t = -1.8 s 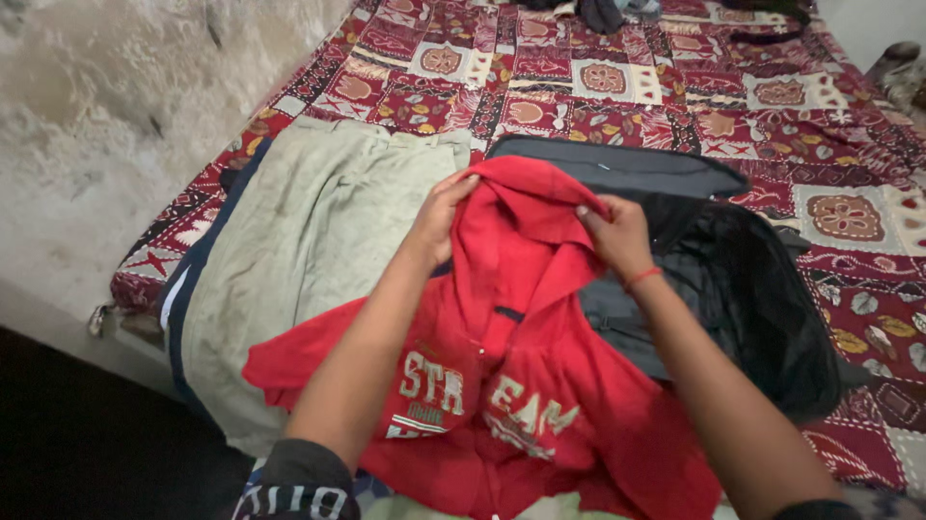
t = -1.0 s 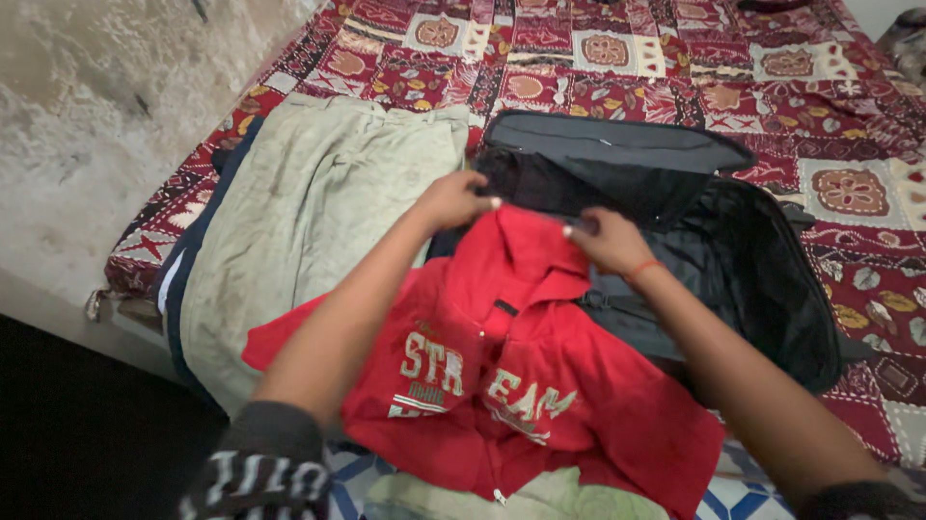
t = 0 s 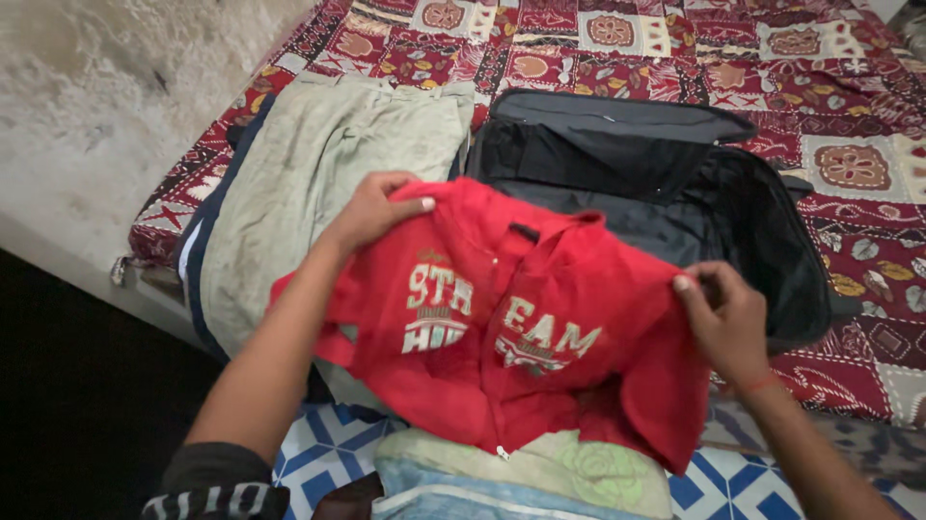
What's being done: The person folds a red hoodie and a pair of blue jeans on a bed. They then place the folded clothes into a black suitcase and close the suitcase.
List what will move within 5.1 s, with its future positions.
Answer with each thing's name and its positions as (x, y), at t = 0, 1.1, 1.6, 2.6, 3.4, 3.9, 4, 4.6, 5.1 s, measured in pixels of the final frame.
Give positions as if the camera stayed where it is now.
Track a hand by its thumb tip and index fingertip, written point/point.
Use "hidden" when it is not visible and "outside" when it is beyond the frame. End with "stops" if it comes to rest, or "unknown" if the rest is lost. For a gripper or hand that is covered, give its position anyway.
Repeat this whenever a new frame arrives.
red hoodie: (486, 329) (475, 344) (457, 324) (338, 206) (347, 227) (351, 236) (346, 223) (345, 205) (337, 225)
left hand: (428, 209)/(428, 203) (431, 238)/(450, 229) (392, 214)/(408, 185) (261, 51)/(270, 55) (337, 48)/(346, 47) (294, 103)/(307, 119) (276, 132)/(292, 145) (258, 145)/(263, 148) (189, 162)/(176, 155)
right hand: (684, 281)/(689, 281) (508, 227)/(508, 201) (433, 208)/(440, 178) (365, 64)/(356, 36) (384, 54)/(389, 50) (395, 105)/(401, 107) (389, 132)/(397, 132) (408, 169)/(406, 174) (414, 207)/(436, 175)

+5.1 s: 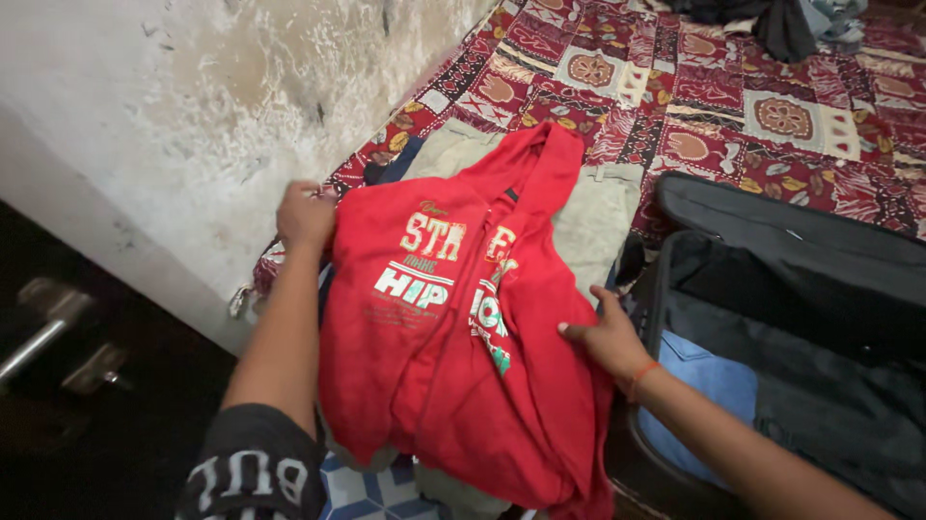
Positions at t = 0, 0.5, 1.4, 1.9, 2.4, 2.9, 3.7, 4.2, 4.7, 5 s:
left hand: (325, 199)/(314, 189) (341, 213)/(342, 201) (342, 250)/(328, 242) (289, 313)/(285, 298) (586, 437)/(568, 383) (488, 513)/(488, 500) (405, 397)/(389, 377) (400, 481)/(401, 431) (400, 492)/(402, 470) (395, 364)/(400, 350)
right hand: (563, 326)/(593, 287) (562, 323)/(566, 299) (549, 332)/(567, 297) (550, 337)/(575, 296) (571, 311)/(566, 274) (608, 342)/(600, 314) (422, 418)/(433, 416) (422, 439)/(432, 442) (399, 482)/(413, 454) (507, 316)/(501, 308)

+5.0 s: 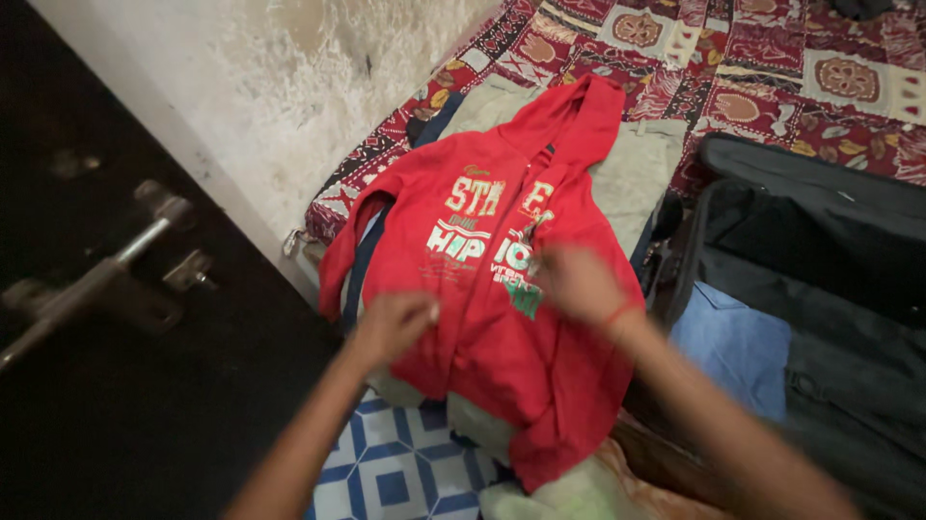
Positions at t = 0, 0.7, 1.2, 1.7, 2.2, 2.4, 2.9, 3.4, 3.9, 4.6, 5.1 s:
red hoodie: (488, 260) (486, 290) (519, 251) (505, 254) (515, 263) (511, 265) (507, 262) (507, 261) (513, 241) (518, 244) (522, 244)
left hand: (434, 313)/(439, 302) (503, 166)/(488, 167) (521, 109)/(516, 113) (544, 116)/(526, 123) (542, 124)/(544, 123) (525, 111)/(529, 115) (550, 119)/(553, 118) (494, 135)/(497, 131) (518, 114)/(518, 110) (570, 100)/(568, 76) (594, 174)/(585, 142)
right hand: (540, 275)/(534, 269) (580, 190)/(581, 196) (619, 111)/(629, 101) (601, 148)/(611, 157) (609, 126)/(614, 135) (608, 134)/(607, 137) (603, 129)/(596, 129) (604, 163)/(592, 134) (628, 134)/(634, 124) (628, 150)/(635, 149) (614, 132)/(618, 104)

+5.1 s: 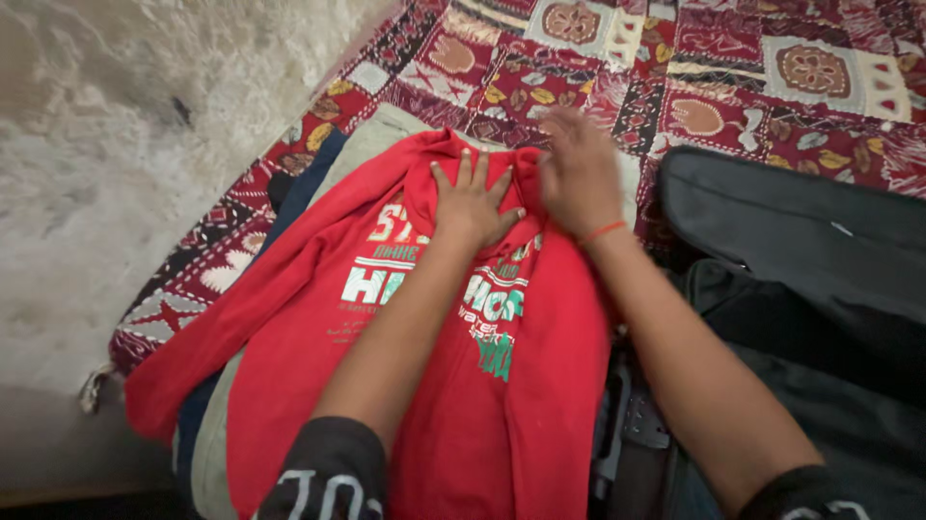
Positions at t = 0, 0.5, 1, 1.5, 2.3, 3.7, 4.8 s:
red hoodie: (441, 303) (441, 297) (441, 297) (441, 297) (431, 309) (413, 405) (413, 405)
blue jeans: (708, 485) (708, 485) (708, 485) (708, 485) (708, 485) (708, 485) (681, 499)
left hand: (520, 213)/(505, 167) (436, 199)/(417, 166) (416, 229)/(395, 199) outside/(423, 469) outside outside (630, 514)/(606, 408)
right hand: (540, 164)/(540, 124) (528, 187)/(557, 149) (498, 311)/(511, 261) outside outside outside (739, 493)/(725, 496)

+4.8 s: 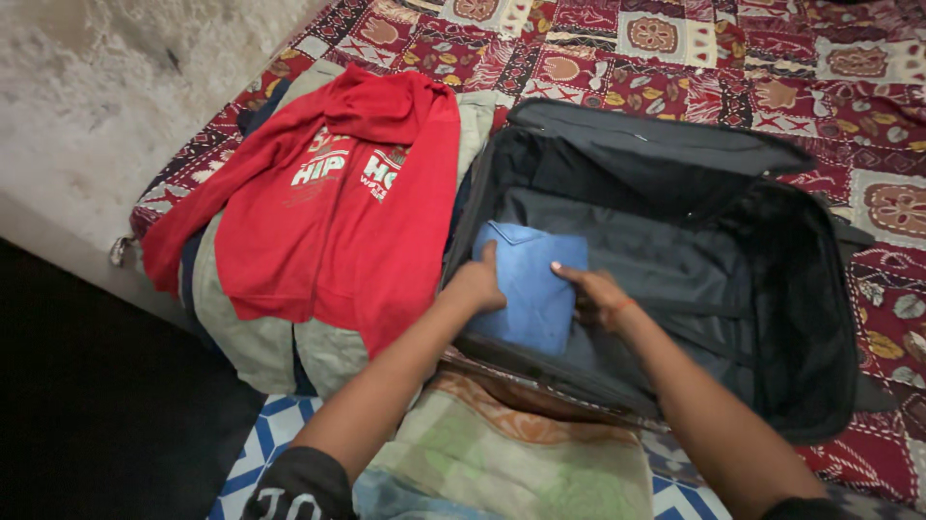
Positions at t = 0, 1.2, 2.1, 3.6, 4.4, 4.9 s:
blue jeans: (530, 286) (574, 214) (592, 206) (602, 254) (571, 286) (563, 279)
left hand: (499, 299)/(483, 238) (567, 219)/(551, 207) (587, 265)/(574, 204) (525, 205)/(531, 202) (466, 215)/(474, 203) (467, 209)/(473, 199)
right hand: (555, 267)/(561, 287) (604, 216)/(581, 215) (601, 219)/(591, 215) (692, 239)/(690, 217) (586, 289)/(610, 263) (571, 283)/(585, 266)

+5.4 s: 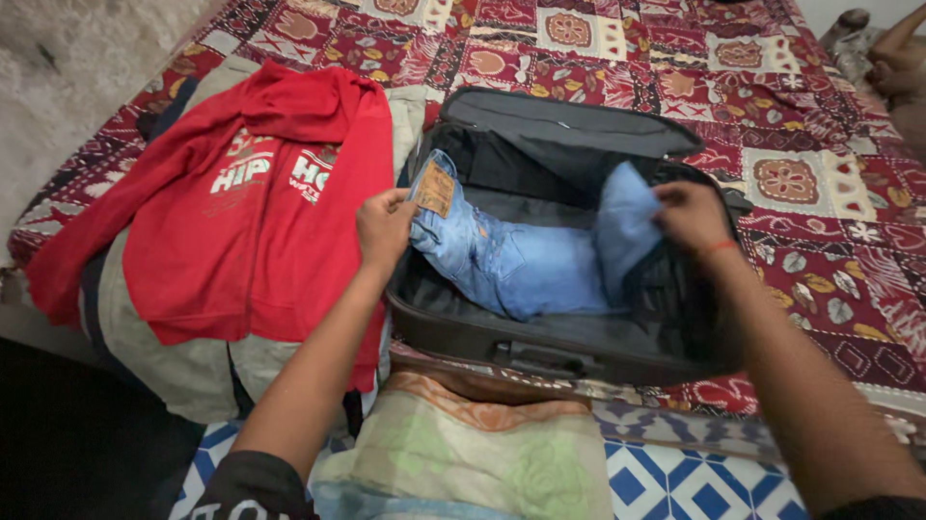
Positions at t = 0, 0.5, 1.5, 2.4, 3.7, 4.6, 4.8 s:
blue jeans: (553, 269) (560, 268) (582, 271) (588, 270) (541, 238) (560, 245) (562, 243)
left hand: (411, 203)/(412, 193) (407, 200)/(409, 191) (408, 206)/(409, 195) (403, 205)/(408, 193) (324, 143)/(335, 126) (397, 154)/(415, 130) (393, 146)/(400, 135)
right hand: (653, 215)/(648, 199) (643, 244)/(636, 224) (770, 191)/(763, 186) (779, 213)/(821, 203) (736, 227)/(737, 212) (740, 205)/(746, 202) (744, 204)/(747, 203)

